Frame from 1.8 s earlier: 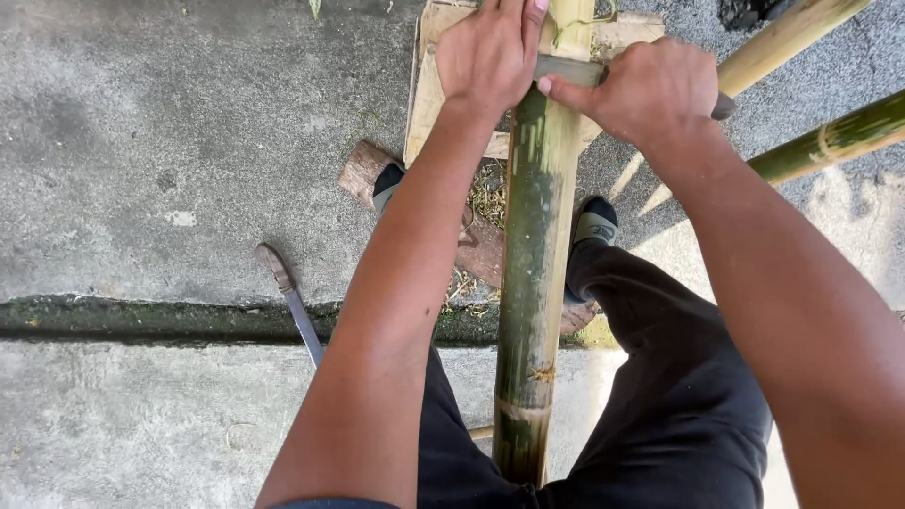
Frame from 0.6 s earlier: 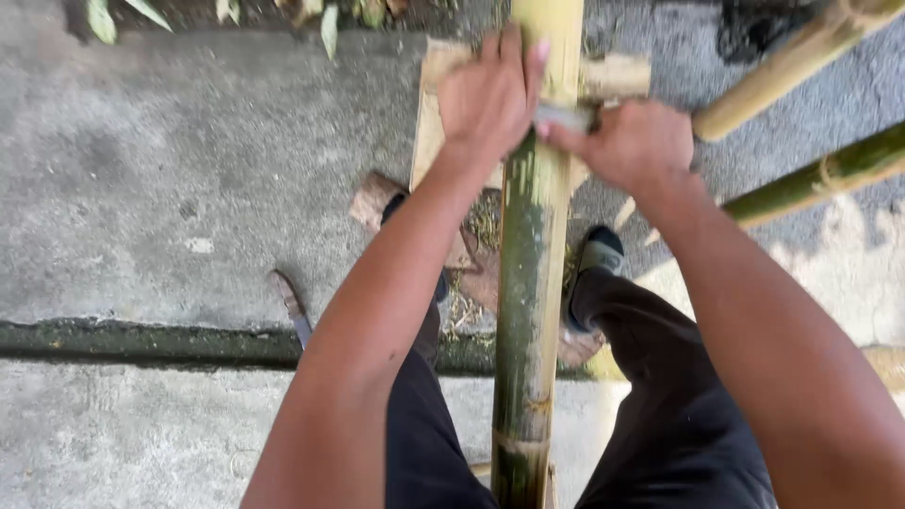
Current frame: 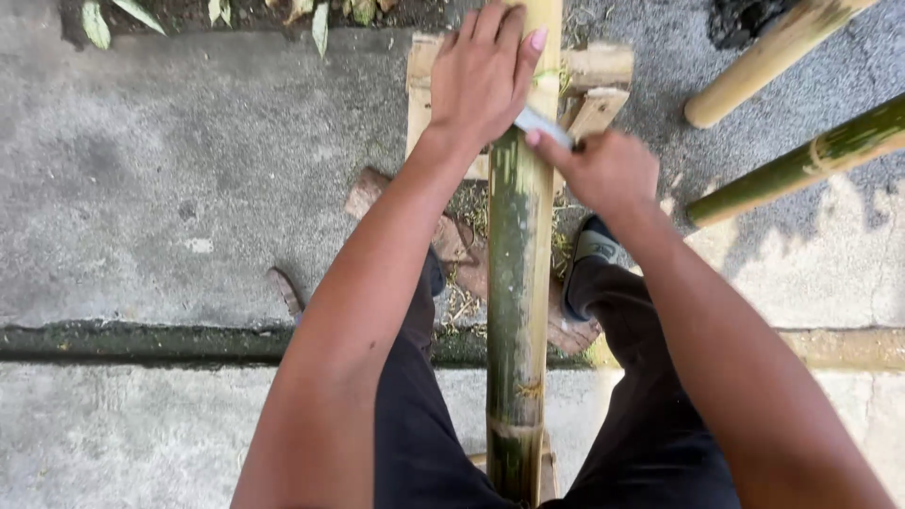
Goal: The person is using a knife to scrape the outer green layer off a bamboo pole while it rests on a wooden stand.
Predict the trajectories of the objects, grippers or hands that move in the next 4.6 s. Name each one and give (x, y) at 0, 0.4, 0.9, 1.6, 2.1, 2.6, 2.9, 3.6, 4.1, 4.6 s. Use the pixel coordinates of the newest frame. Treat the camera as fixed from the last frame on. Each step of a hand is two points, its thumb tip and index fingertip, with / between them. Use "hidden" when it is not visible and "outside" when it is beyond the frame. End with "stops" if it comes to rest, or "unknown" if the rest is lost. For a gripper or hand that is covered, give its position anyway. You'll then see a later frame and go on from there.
straight steel knife with dark handle: (552, 133) (641, 148) (641, 129) (633, 117) (651, 108) (571, 140) (568, 90) (569, 61) (609, 167) (545, 223)
long partly scraped green bamboo pole: (519, 247) (523, 246) (525, 244) (538, 240) (542, 233) stops
left hand: (534, 32)/(508, 12) (538, 92)/(526, 63) (548, 136)/(564, 122) (531, 69)/(519, 71) (630, 272)/(630, 256) (540, 67)/(522, 36) (533, 14)/(513, 1) (567, 20)/(523, 24) (606, 294)/(570, 240) (541, 283)/(518, 263)
right hand: (533, 139)/(586, 181) (654, 146)/(619, 209) (655, 127)/(622, 187) (641, 124)/(620, 183) (651, 115)/(625, 171) (546, 158)/(603, 173) (538, 110)/(596, 128) (576, 72)/(620, 82) (587, 192)/(581, 210) (659, 136)/(668, 150)

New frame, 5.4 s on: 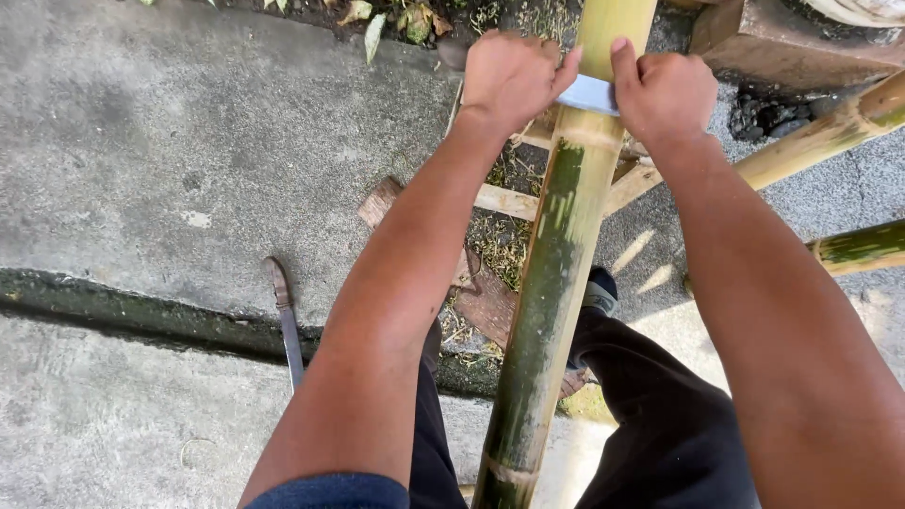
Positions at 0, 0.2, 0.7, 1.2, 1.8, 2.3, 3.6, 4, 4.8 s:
straight steel knife with dark handle: (577, 91) (571, 114) (573, 135) (581, 131) (585, 117) (588, 129) (560, 316) (518, 307) (668, 359)
long partly scraped green bamboo pole: (561, 247) (561, 247) (561, 247) (561, 247) (561, 247) (561, 247) (561, 247) (561, 247) (615, 258)
left hand: (574, 56)/(533, 80) (556, 73)/(528, 101) (556, 104)/(526, 134) (561, 98)/(535, 125) (578, 80)/(546, 106) (588, 77)/(550, 102) (553, 287)/(522, 305) (501, 329)/(502, 347) (612, 337)/(606, 314)
right hand: (620, 44)/(634, 93) (625, 70)/(630, 108) (628, 99)/(636, 138) (636, 94)/(640, 127) (642, 83)/(641, 119) (645, 92)/(642, 125) (599, 285)/(608, 315) (665, 353)/(657, 348) (646, 344)/(644, 365)

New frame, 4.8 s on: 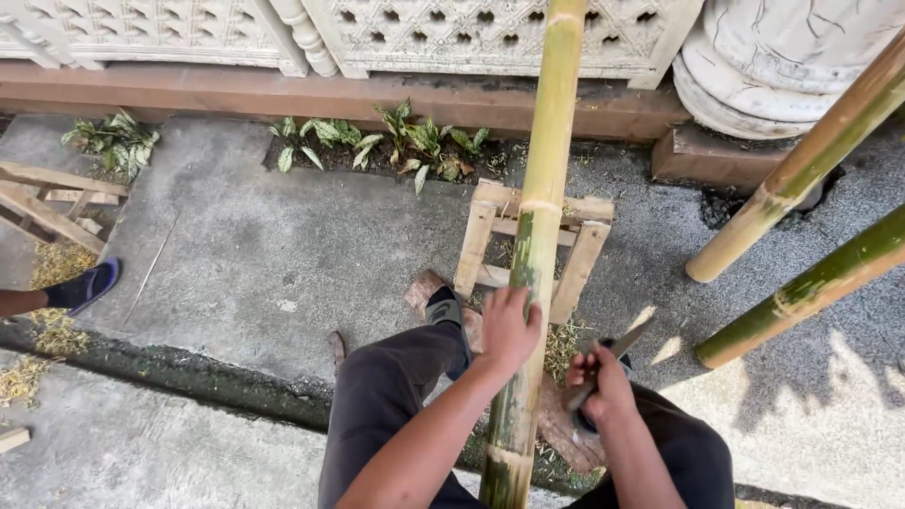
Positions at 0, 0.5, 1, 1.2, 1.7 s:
straight steel knife with dark handle: (614, 355) (581, 330) (558, 325) (555, 322) (552, 340)
left hand: (539, 309)/(535, 296) (547, 296)/(517, 249) (543, 282)/(491, 247) (541, 283)/(489, 247) (536, 287)/(485, 251)
right hand: (595, 345)/(594, 360) (564, 327)/(565, 348) (539, 327)/(542, 349) stops

